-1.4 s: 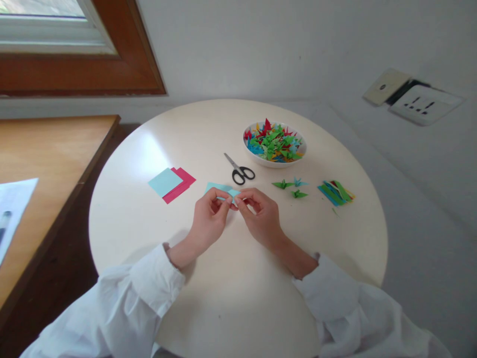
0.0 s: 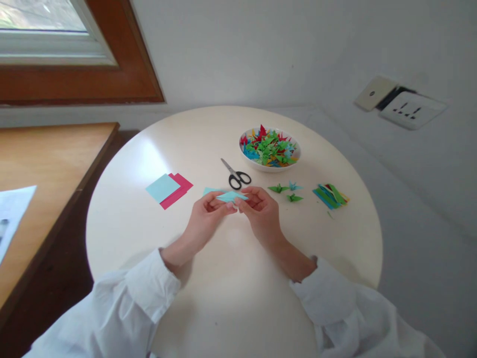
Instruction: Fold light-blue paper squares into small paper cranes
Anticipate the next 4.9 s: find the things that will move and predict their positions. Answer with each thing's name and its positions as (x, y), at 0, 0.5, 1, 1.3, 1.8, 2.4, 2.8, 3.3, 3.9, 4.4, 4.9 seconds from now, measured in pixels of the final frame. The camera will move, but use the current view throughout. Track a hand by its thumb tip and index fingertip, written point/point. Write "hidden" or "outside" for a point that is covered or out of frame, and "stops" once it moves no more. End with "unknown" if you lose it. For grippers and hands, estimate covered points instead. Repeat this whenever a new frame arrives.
light-blue partly folded paper crane: (231, 198) (228, 200) (224, 201) (227, 202) (229, 204) (229, 206) (231, 206) (231, 205) (232, 201) (232, 203) (229, 208)
left hand: (234, 204)/(227, 199) (230, 199)/(228, 209) unknown
right hand: (235, 200)/(242, 194) (230, 205)/(238, 200) (234, 201)/(236, 202) (238, 203)/(234, 198) (233, 211)/(230, 206) (233, 210)/(231, 213) (235, 209)/(235, 213) (234, 207)/(239, 206) (234, 203)/(240, 192) (234, 206)/(234, 201) (234, 209)/(234, 212)

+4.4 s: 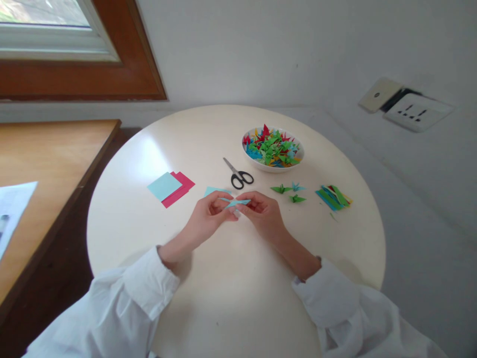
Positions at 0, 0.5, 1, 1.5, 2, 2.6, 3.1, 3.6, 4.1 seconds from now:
left hand: (238, 207)/(235, 201) (233, 207)/(233, 203) (232, 207)/(231, 205) (233, 213)/(231, 208) (234, 210)/(233, 209) (232, 211)/(233, 212) (231, 213)/(232, 214) (230, 212)/(232, 213) (232, 212)/(230, 200)
right hand: (236, 206)/(236, 201) (236, 209)/(236, 212) (234, 210)/(234, 210) (235, 210)/(235, 214) (236, 209)/(236, 212) (235, 210)/(237, 214) (234, 211)/(240, 205) (235, 211)/(234, 200) (235, 211)/(236, 201)

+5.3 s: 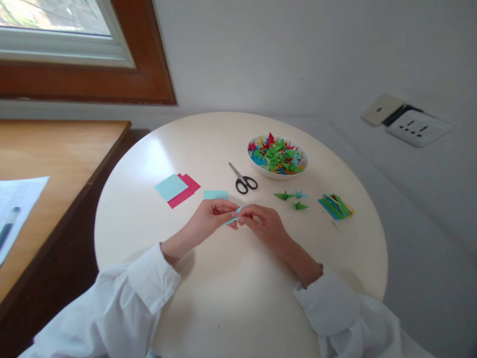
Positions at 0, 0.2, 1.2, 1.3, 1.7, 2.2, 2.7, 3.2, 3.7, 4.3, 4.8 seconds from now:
light-blue partly folded paper crane: (236, 215) (236, 214) (237, 210) (237, 209) (237, 208) (237, 208) (239, 207) (246, 210) (250, 207) (243, 206) (242, 194)
left hand: (242, 213)/(244, 214) (242, 215)/(245, 215) (233, 216)/(237, 220) (233, 216)/(237, 220) (236, 214)/(237, 218) (236, 213)/(236, 216) (240, 211)/(223, 213) (248, 218)/(238, 216) (251, 215)/(245, 219) (249, 211)/(246, 216) (243, 200)/(237, 195)
right hand: (239, 217)/(237, 222) (240, 216)/(238, 222) (241, 212)/(240, 214) (241, 211)/(239, 213) (240, 212)/(238, 213) (240, 213)/(238, 213) (239, 213)/(245, 206) (239, 211)/(251, 226) (239, 204)/(248, 218) (241, 198)/(247, 215) (241, 200)/(242, 202)

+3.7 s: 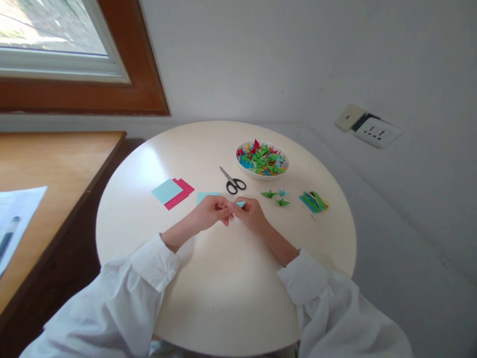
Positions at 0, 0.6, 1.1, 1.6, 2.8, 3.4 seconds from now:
light-blue partly folded paper crane: (238, 205) (233, 205) (232, 195) stops
left hand: (239, 212)/(234, 216) (237, 208)/(236, 213) (232, 199)/(227, 196) (236, 200)/(231, 201) (230, 200)/(229, 202) (229, 201)/(230, 200)
right hand: (229, 203)/(238, 216) (231, 197)/(237, 213) (231, 200)/(232, 202) stops

